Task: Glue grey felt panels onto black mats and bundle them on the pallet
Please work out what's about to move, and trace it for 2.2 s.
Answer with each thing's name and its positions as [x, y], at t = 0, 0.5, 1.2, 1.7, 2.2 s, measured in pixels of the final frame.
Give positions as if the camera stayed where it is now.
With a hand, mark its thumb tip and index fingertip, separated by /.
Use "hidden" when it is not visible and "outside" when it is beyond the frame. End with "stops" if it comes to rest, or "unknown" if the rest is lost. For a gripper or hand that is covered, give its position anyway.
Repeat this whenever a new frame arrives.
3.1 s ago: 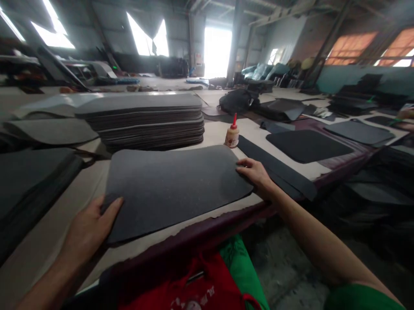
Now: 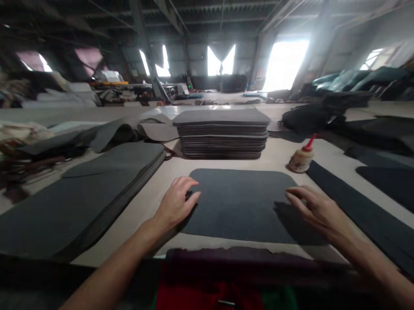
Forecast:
grey felt panel: [241, 204] [241, 204] [241, 204] [244, 223] [257, 187]
left hand: [198, 195]/[197, 186] [216, 211]/[213, 191] [214, 211]/[212, 191] [186, 274]/[203, 226] [162, 190]/[170, 193]
right hand: [284, 199]/[280, 195] [250, 192]/[255, 177] [281, 212]/[283, 193] [326, 281]/[299, 234] [329, 178]/[309, 175]

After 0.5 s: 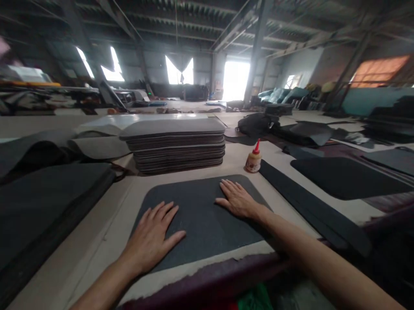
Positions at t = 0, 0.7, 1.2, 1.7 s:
grey felt panel: [197, 217] [197, 217] [206, 243] [208, 206]
left hand: [182, 232]/[178, 208] [179, 232]/[176, 208] outside/[164, 257] [94, 232]/[111, 232]
right hand: [215, 201]/[220, 184] [244, 215]/[245, 195] [284, 269]/[260, 232] [270, 179]/[258, 178]

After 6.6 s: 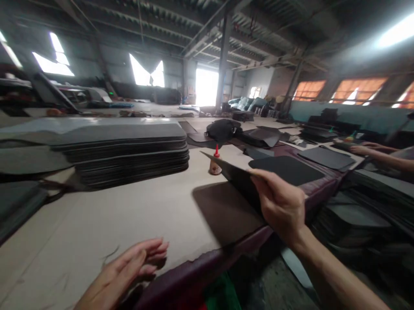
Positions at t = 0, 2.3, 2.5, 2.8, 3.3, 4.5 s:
black rounded mat: [236, 179] [165, 229] stops
glue bottle with red nozzle: [215, 164] hidden hidden [169, 205] [137, 246] [137, 189]
left hand: [140, 253]/[155, 246] [182, 266]/[178, 235] [183, 267]/[176, 237] [183, 275]/[177, 241] [182, 277]/[177, 238] [184, 279]/[178, 241]

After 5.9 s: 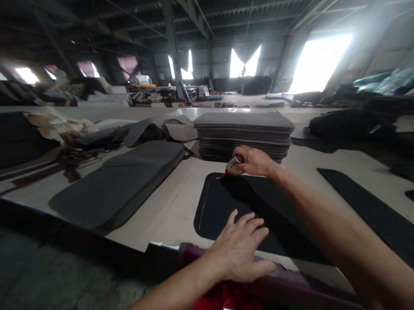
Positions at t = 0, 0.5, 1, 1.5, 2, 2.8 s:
glue bottle with red nozzle: [234, 166] [281, 173] [346, 183] outside [393, 270] [246, 222]
left hand: [280, 273]/[271, 232] [276, 268]/[272, 233] [269, 261]/[268, 231] [269, 258]/[268, 230] [266, 263]/[265, 235] [220, 261]/[225, 254]

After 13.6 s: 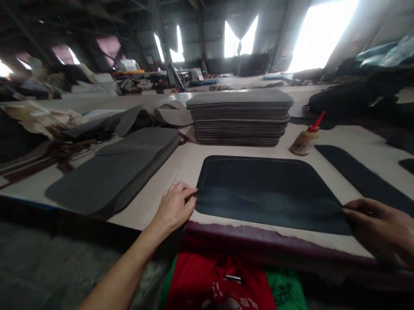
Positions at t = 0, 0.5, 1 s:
left hand: [192, 198]/[196, 193] [262, 241]/[256, 201] [207, 224]/[211, 196]
right hand: [343, 210]/[346, 211] [259, 228]/[257, 201] [319, 226]/[332, 206]

